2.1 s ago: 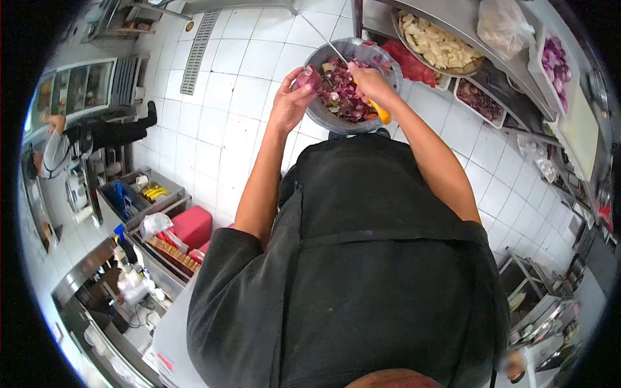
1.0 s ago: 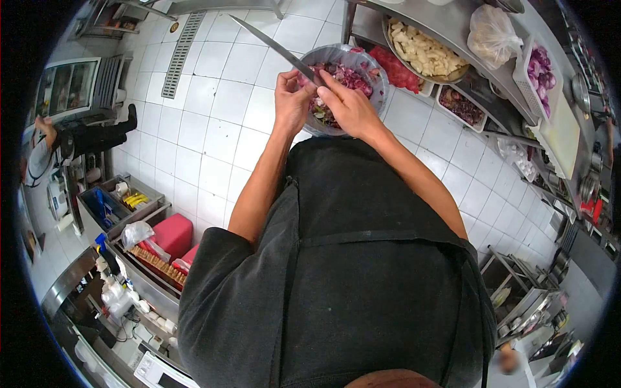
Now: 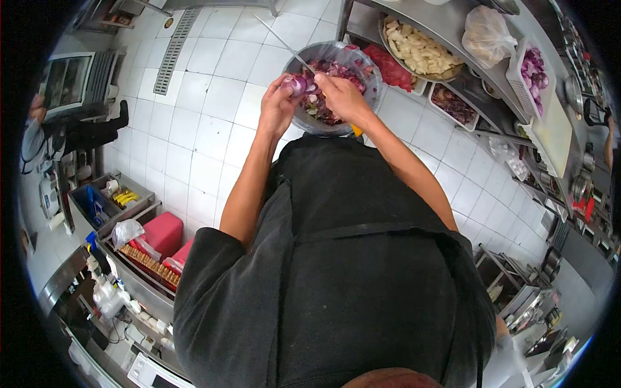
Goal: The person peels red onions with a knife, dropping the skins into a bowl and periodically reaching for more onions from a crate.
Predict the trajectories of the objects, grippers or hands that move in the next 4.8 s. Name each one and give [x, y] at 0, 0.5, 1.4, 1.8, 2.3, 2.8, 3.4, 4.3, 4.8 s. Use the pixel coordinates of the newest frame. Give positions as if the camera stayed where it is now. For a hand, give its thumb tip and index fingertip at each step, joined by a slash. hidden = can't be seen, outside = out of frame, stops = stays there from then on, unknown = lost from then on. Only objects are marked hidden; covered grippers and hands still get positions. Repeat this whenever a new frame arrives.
long knife with yellow handle: [309, 67] [317, 66] [317, 66] [294, 66] [293, 64] [302, 63] [287, 67] [296, 67] [303, 62]
left hand: [291, 88]/[290, 74] [301, 88]/[301, 74] [296, 86]/[290, 74] [303, 80]/[300, 69] [301, 81]/[295, 72] [287, 84]/[289, 73] [289, 76]/[295, 72] [287, 84]/[294, 76] [294, 84]/[299, 76]
right hand: [319, 76]/[317, 85] [324, 72]/[322, 70] [322, 70]/[321, 76] [315, 84]/[321, 71] [314, 82]/[315, 71] [317, 75]/[316, 74] [306, 86]/[315, 71] [312, 81]/[311, 78] [318, 79]/[318, 76]

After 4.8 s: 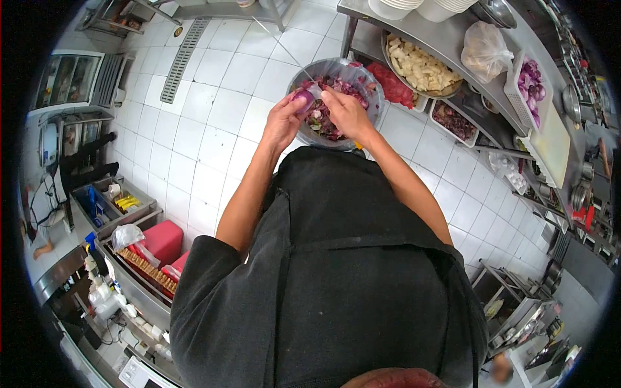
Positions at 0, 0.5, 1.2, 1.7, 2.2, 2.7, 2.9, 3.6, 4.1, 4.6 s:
long knife with yellow handle: [310, 78] [322, 82] [322, 75] [343, 85] [312, 90] [309, 85] [314, 86] [317, 86] [319, 85] [317, 79]
red onion: [303, 99] [304, 104] [296, 101] [294, 106] [303, 101] [307, 102] [312, 103] [313, 102] [313, 102] [312, 90]
left hand: [302, 98]/[306, 91] [301, 103]/[306, 93] [293, 105]/[295, 91] [289, 109]/[294, 95] [300, 100]/[305, 96] [308, 90]/[317, 89] [311, 90]/[318, 91] [313, 96]/[318, 92] [308, 97]/[314, 95] [310, 88]/[313, 83]
right hand: [325, 94]/[324, 91] [332, 94]/[333, 92] [334, 88]/[334, 86] [342, 92]/[338, 99] [317, 94]/[323, 91] [316, 94]/[317, 94] [320, 94]/[319, 95] [324, 94]/[321, 103] [324, 96]/[325, 104] [331, 91]/[334, 87]

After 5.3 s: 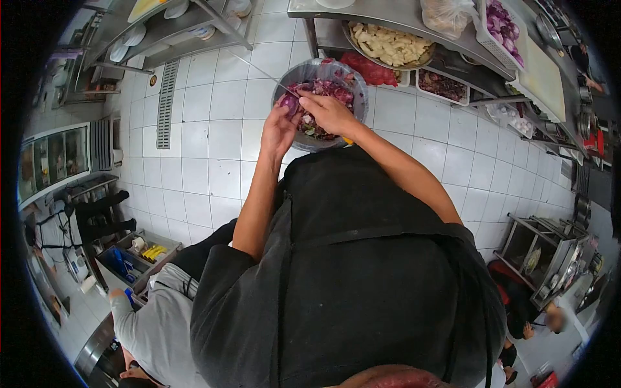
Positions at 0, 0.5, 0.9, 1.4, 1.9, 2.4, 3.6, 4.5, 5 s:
long knife with yellow handle: [289, 91] [299, 93] [318, 103] [411, 157] [451, 164] [465, 150] [475, 114] [475, 113] [485, 143]
red onion: [288, 104] [277, 114] [275, 134] [329, 105] [515, 41] hidden hidden hidden hidden
left hand: [286, 107]/[290, 93] [271, 114]/[277, 107] [273, 127]/[272, 126] [339, 105]/[338, 94] [517, 50]/[514, 34] [526, 35]/[522, 15] [473, 52]/[472, 46] [476, 53]/[475, 48] [484, 72]/[486, 61]
right hand: [303, 101]/[303, 95] [304, 95]/[305, 95] [322, 112]/[327, 106] [410, 152]/[421, 150] [446, 166]/[456, 167] [462, 153]/[465, 153] [474, 112]/[470, 115] [474, 114]/[469, 115] [485, 156]/[484, 149]

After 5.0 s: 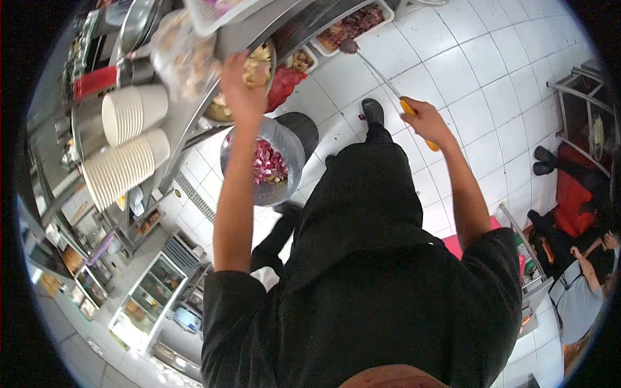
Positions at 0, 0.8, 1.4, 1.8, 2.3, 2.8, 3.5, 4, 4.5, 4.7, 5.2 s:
long knife with yellow handle: [396, 93] [246, 237] [222, 237] [218, 247] [210, 255] [204, 258] [195, 248] [203, 244] [206, 241] [207, 239] [213, 235]
dark red onion: [348, 47] [213, 231] [198, 246] [194, 245] [211, 249] [214, 252] [209, 247] [213, 238] [219, 236] [220, 235] [226, 234]
left hand: [262, 64]/[247, 52] [213, 234]/[206, 225] [198, 248]/[193, 242] [197, 248]/[192, 241] [211, 248]/[207, 242] [214, 252]/[207, 247] [212, 247]/[202, 242] [210, 242]/[207, 232] [214, 241]/[214, 229] [215, 240]/[215, 228] [222, 239]/[223, 230]
right hand: [405, 115]/[404, 99] [282, 252]/[262, 228] [232, 245]/[236, 217] [229, 257]/[232, 230] [218, 264]/[217, 241] [212, 265]/[211, 244] [203, 255]/[203, 233] [201, 248]/[213, 243] [207, 242]/[220, 243] [208, 239]/[222, 240] [212, 236]/[227, 236]

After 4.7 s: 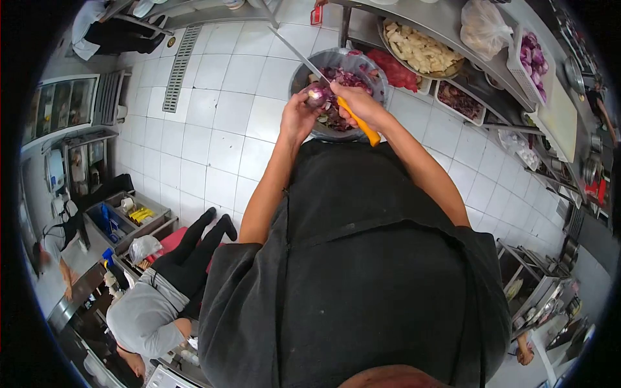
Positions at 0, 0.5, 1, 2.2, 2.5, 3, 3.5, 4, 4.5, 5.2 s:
long knife with yellow handle: [325, 81] [328, 87] [331, 89] [312, 86] [327, 85] [314, 85] [319, 81] [325, 84] [327, 85] [334, 97]
dark red onion: [315, 96] [309, 104] [302, 105] [308, 96] [306, 98] [303, 95] [306, 97] [304, 102] [303, 104] [314, 99]
left hand: [305, 93]/[315, 85] [298, 102]/[309, 96] [297, 96]/[303, 92] [304, 90]/[310, 87] [301, 94]/[304, 90] [300, 91]/[303, 89] [299, 94]/[304, 90] [299, 99]/[303, 93] [297, 98]/[301, 97] [310, 93]/[314, 91]
right hand: [334, 83]/[339, 104] [333, 87]/[339, 106] [331, 85]/[335, 102] [320, 85]/[321, 103] [328, 82]/[332, 100] [321, 82]/[323, 108] [325, 81]/[327, 102] [329, 85]/[324, 91] [328, 85]/[328, 92] [341, 99]/[337, 99]

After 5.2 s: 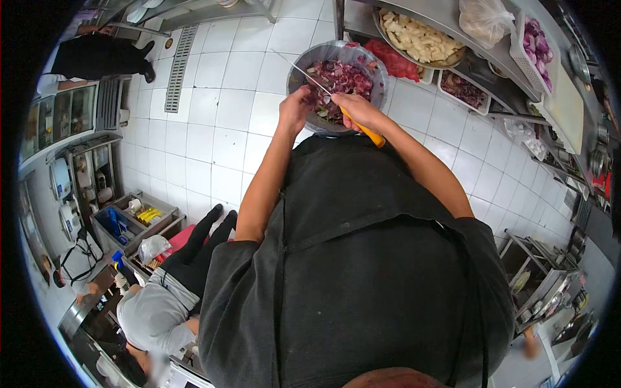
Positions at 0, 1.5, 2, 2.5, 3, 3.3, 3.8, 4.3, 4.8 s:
long knife with yellow handle: [328, 94] [317, 84] [327, 79] [331, 76] [327, 71] [333, 70] [334, 71] [312, 74] [305, 73]
dark red onion: [309, 96] [315, 96] [314, 91] [305, 92] [315, 81] [324, 78] [325, 80] [308, 84] [302, 87]
left hand: [304, 90]/[309, 88] [316, 93]/[316, 86] [310, 92]/[314, 81] [299, 91]/[302, 85] [317, 78]/[314, 70] [327, 73]/[328, 64] [331, 81]/[332, 69] [314, 82]/[314, 69] [305, 87]/[303, 75]
right hand: [334, 96]/[332, 96] [321, 87]/[324, 98] [332, 79]/[332, 98] [332, 72]/[334, 91] [337, 83]/[341, 73] [346, 86]/[351, 72] [348, 88]/[352, 73] [331, 90]/[332, 71] [322, 86]/[320, 77]

